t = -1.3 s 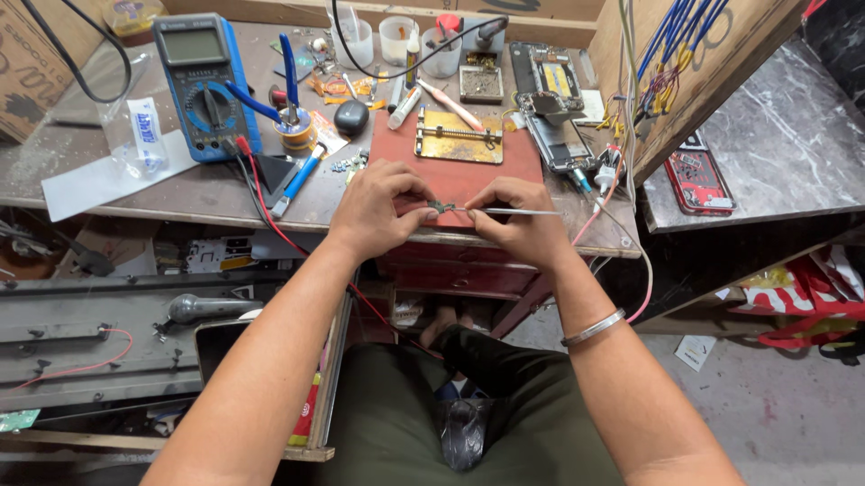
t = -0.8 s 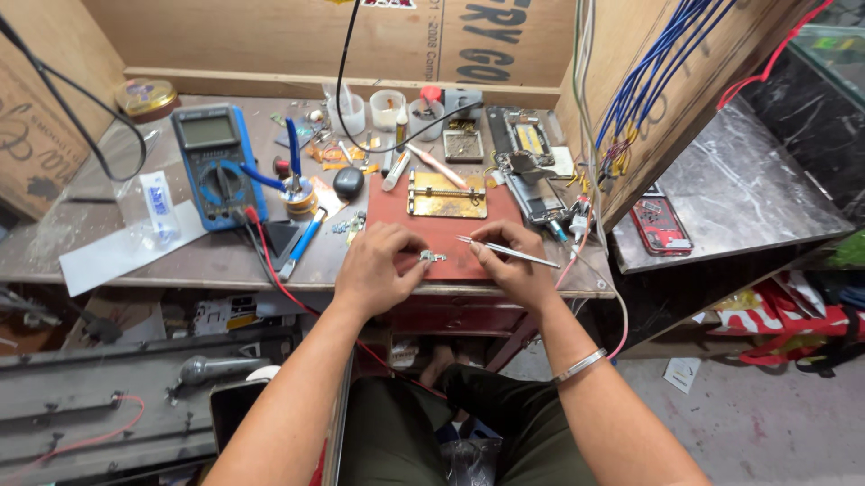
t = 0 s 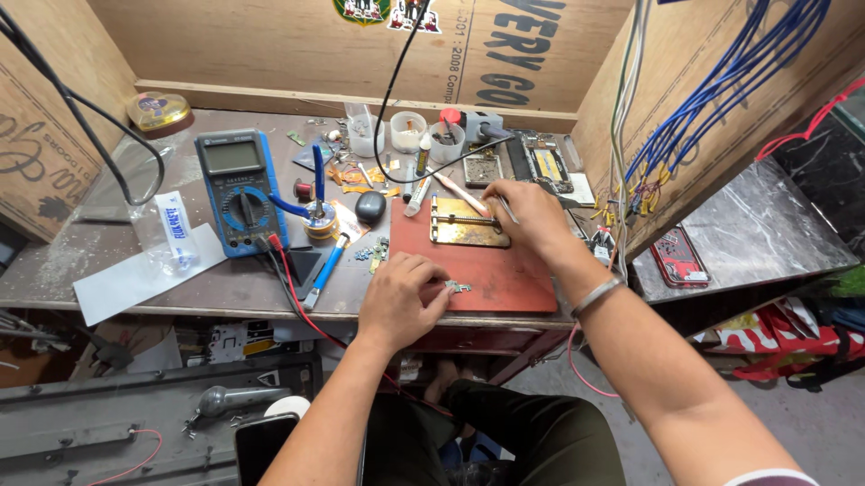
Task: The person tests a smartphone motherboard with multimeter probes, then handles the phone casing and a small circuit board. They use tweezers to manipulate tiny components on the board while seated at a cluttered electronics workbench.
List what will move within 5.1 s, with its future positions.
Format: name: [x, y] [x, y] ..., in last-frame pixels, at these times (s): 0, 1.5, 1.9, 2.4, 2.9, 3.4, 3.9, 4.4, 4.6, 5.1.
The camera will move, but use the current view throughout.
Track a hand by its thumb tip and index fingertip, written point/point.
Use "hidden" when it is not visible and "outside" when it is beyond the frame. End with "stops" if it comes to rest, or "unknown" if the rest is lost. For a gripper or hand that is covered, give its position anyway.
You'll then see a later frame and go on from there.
metal tweezers: [508, 209] [514, 304] [513, 304] [519, 305] [512, 307] [519, 307] [520, 308] [520, 307] [518, 305] [530, 301]
left hand: [449, 290]/[440, 284] [450, 291]/[441, 282] [451, 293]/[443, 284] [451, 293]/[445, 283] [452, 292]/[447, 283] [487, 288]/[481, 282] [486, 284]/[477, 282] [490, 294]/[498, 267] [490, 292]/[501, 258] [488, 290]/[491, 254]
right hand: [493, 202]/[488, 195] [492, 285]/[505, 285] [492, 286]/[503, 285] [497, 289]/[507, 285] [488, 294]/[500, 290] [494, 289]/[506, 289] [494, 288]/[507, 290] [494, 288]/[504, 288] [492, 289]/[505, 290] [496, 284]/[511, 286]

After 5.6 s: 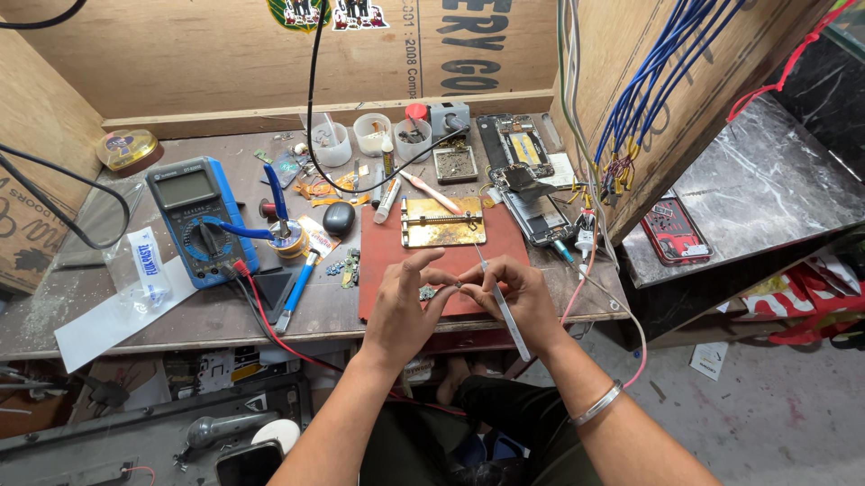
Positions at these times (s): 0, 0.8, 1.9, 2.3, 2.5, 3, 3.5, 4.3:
metal tweezers: [503, 305] [483, 311] [474, 316] [471, 318] stops
left hand: [454, 288]/[437, 251] [422, 299]/[408, 265] [422, 300]/[408, 267] [422, 301]/[409, 271] [423, 300]/[410, 274] [421, 300]/[409, 279] stops
right hand: [469, 289]/[483, 290] [450, 296]/[470, 297] [443, 299]/[461, 297] [440, 300]/[459, 299] stops

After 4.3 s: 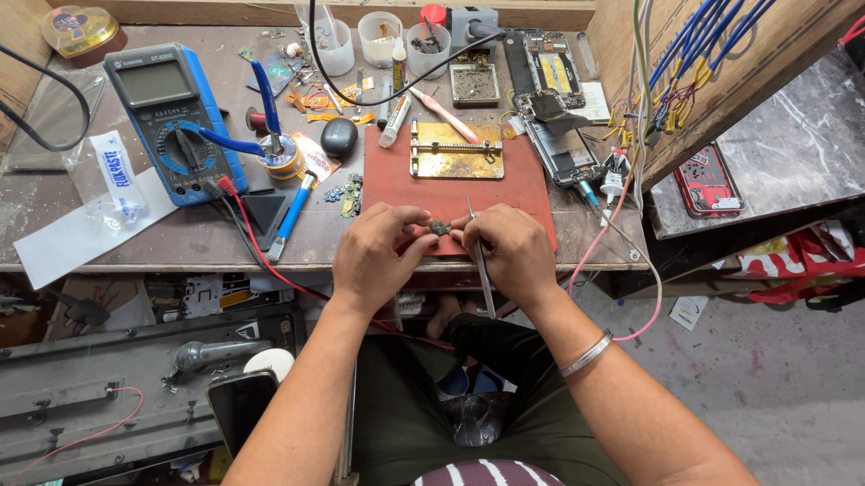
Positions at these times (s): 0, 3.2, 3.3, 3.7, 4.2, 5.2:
metal tweezers: [481, 263] [507, 245] [508, 244] [509, 245] [518, 239] [501, 257]
right hand: [455, 237]/[473, 242] [477, 217]/[493, 224] [478, 215]/[495, 223] [478, 217]/[494, 219] [485, 211]/[485, 211] [468, 244]/[476, 237]

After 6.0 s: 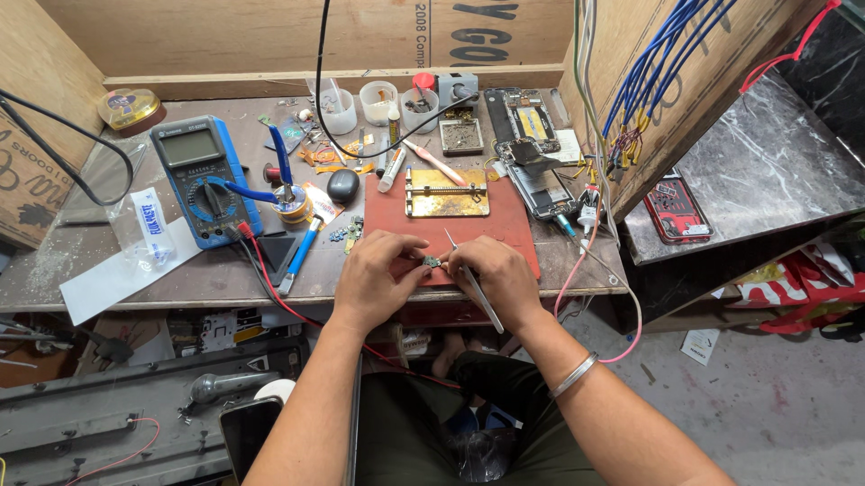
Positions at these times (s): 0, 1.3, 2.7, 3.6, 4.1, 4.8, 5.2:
metal tweezers: [476, 285] [477, 283] [476, 283] [481, 277] [479, 289] [492, 282] [505, 270]
left hand: [426, 271]/[423, 246] [426, 272]/[422, 248] [428, 272]/[421, 247] [427, 272]/[421, 249] [425, 272]/[421, 260] [430, 273]/[432, 264] [430, 275]/[433, 264]
right hand: [450, 272]/[455, 267] [451, 271]/[454, 265] [445, 267]/[458, 264] [447, 264]/[456, 262] [465, 276]/[457, 270] [470, 272]/[468, 267] [478, 253]/[470, 232]

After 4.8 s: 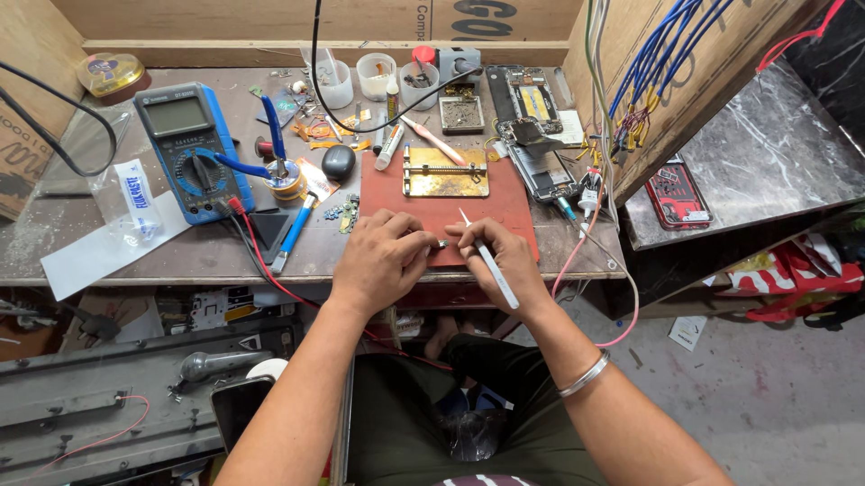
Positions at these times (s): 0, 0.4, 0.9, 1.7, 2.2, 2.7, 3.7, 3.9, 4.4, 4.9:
metal tweezers: [491, 263] [504, 252] [508, 242] [513, 240] [528, 211] [507, 209] [518, 207] stops
small green circuit board: [439, 244] [440, 244] [439, 245] [433, 244] [421, 234] stops
left hand: [428, 254]/[430, 244] [428, 255]/[431, 244] [427, 251]/[431, 245] [426, 251]/[423, 241] [415, 242]/[412, 231] [415, 243]/[412, 233] [417, 239]/[409, 233] stops
right hand: [468, 253]/[466, 248] [478, 234]/[470, 212] [479, 230]/[466, 215] [492, 226]/[480, 204] [519, 237]/[520, 258] [496, 234]/[517, 249] [504, 218]/[507, 215] stops

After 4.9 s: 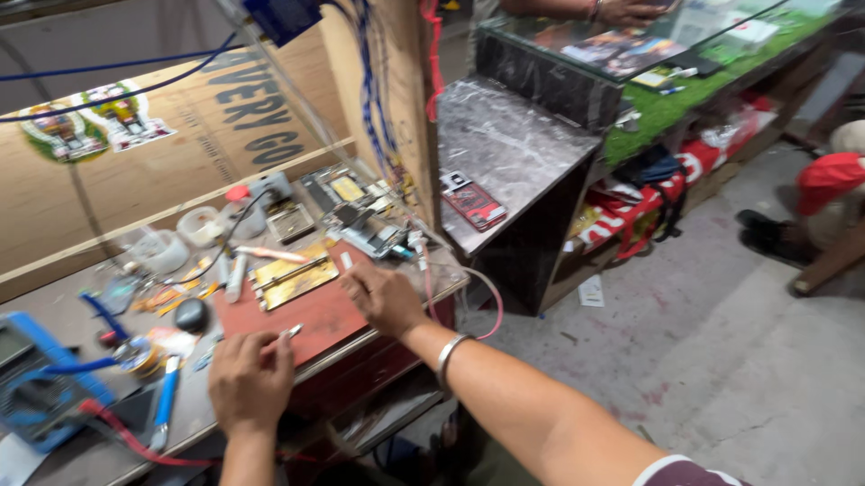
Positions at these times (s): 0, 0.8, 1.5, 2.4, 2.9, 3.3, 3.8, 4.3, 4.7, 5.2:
metal tweezers: [349, 265] [345, 265] [342, 263] [345, 265] [353, 285] [354, 279] [347, 263] stops
left hand: [284, 336]/[275, 340] [281, 333]/[273, 337] [280, 337]/[269, 330] [285, 336]/[266, 326] [284, 329]/[270, 322] [287, 328]/[272, 322] [284, 325]/[269, 318] [283, 330]/[269, 322] stops

